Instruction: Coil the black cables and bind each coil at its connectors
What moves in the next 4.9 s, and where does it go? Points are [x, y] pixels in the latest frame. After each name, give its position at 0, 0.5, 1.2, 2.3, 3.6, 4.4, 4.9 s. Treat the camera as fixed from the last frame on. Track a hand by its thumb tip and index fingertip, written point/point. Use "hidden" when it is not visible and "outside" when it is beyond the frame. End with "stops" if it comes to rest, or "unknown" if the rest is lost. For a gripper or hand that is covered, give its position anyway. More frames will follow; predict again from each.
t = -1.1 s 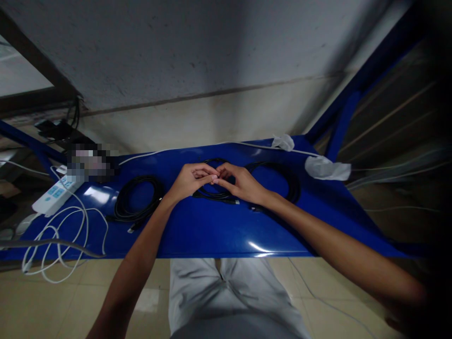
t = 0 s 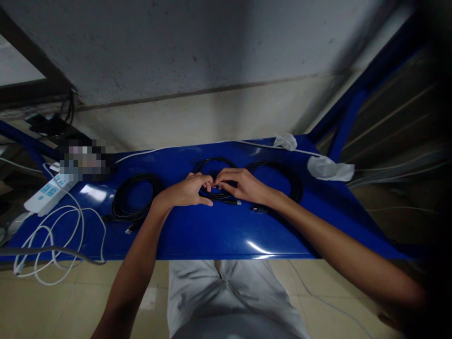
left hand: [214, 205]/[212, 190] [214, 199]/[212, 194] [218, 191]/[217, 186] [217, 189]/[220, 190] [216, 206]/[216, 203] [220, 197]/[216, 186] [219, 197]/[215, 191]
right hand: [220, 184]/[215, 188] [217, 193]/[214, 195] [219, 185]/[217, 186] [219, 194]/[217, 186] [219, 197]/[216, 197] [219, 193]/[219, 191] [223, 195]/[219, 196]

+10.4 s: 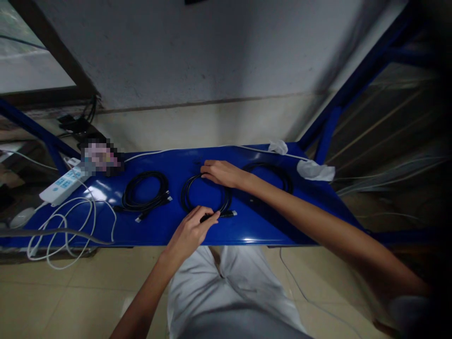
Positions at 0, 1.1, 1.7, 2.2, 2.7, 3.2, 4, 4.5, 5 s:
coiled black cable: [206, 197] [144, 189] stops
coiled black cable: [268, 184] [268, 184] [268, 184] [231, 180] [223, 181] [223, 188] stops
left hand: [210, 222]/[224, 213] [151, 207]/[151, 194] [211, 166]/[210, 152] [197, 161]/[200, 159] [200, 162]/[206, 163] [221, 163]/[222, 162] [225, 167]/[225, 165] stops
right hand: [203, 175]/[204, 176] [172, 169]/[171, 164] [263, 213]/[255, 194] [227, 201]/[219, 197] [225, 169]/[222, 157] [223, 177]/[221, 169] [224, 171]/[224, 170] [224, 169]/[224, 168] [226, 167]/[226, 167]

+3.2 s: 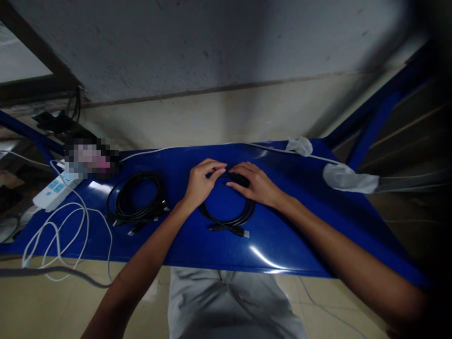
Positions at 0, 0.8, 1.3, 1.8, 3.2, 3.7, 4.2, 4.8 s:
left hand: [225, 169]/[228, 167] [231, 175]/[231, 171] [231, 175]/[231, 171] [232, 174]/[232, 169] [206, 165]/[211, 163] [210, 165]/[216, 165] [211, 165]/[219, 163] [221, 176]/[218, 174]
right hand: [228, 184]/[226, 174] [229, 179]/[230, 176] [230, 177]/[229, 175] [232, 175]/[232, 173] [235, 168]/[240, 167] [235, 168]/[238, 167] [236, 168]/[238, 166] [234, 173]/[230, 173]

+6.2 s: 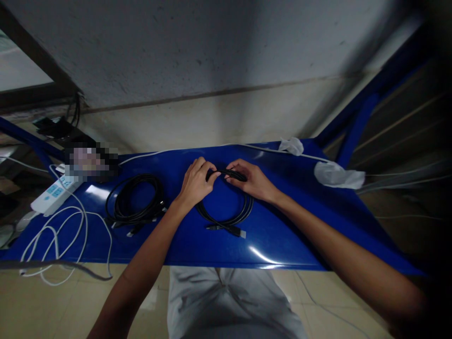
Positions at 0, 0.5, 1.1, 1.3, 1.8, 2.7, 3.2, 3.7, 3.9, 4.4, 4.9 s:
left hand: [218, 172]/[215, 171] [226, 177]/[228, 170] [226, 174]/[225, 174] [225, 172]/[224, 173] [222, 173]/[223, 175] [220, 174]/[221, 177] [219, 176]/[221, 178] [219, 176]/[221, 177] [219, 176]/[221, 176] [221, 177]/[222, 176] [226, 176]/[226, 177]
right hand: [226, 180]/[226, 171] [226, 179]/[226, 172] [228, 180]/[224, 167] [228, 181]/[225, 167] [229, 181]/[226, 178] [228, 182]/[224, 183] [228, 184]/[226, 184] [229, 184]/[224, 184] [227, 184]/[222, 184] [229, 177]/[228, 176] [231, 174]/[227, 176]

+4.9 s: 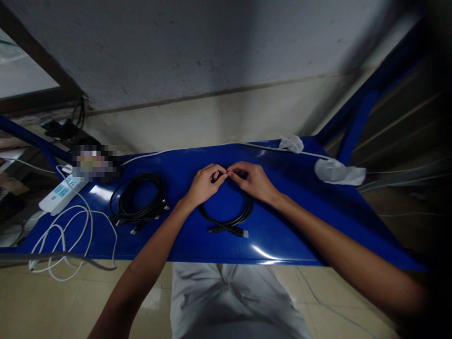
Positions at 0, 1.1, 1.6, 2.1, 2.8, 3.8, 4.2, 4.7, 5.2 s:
coiled black cable: [225, 200] [225, 199] [225, 200] [225, 200] [225, 199] [225, 200] [221, 197] [224, 177] [226, 170]
left hand: [226, 174]/[226, 176] [226, 175]/[223, 178] [227, 176]/[224, 174] [227, 176]/[226, 176] [223, 176]/[223, 179] [224, 176]/[221, 176] [217, 170]/[214, 172] [218, 167]/[214, 166] [226, 187]/[223, 183]
right hand: [231, 173]/[227, 174] [227, 176]/[224, 177] [229, 175]/[225, 177] [229, 175]/[227, 176] [231, 172]/[230, 173] [228, 176]/[225, 176] [220, 222]/[218, 199] [219, 201]/[219, 197] [224, 190]/[221, 186]

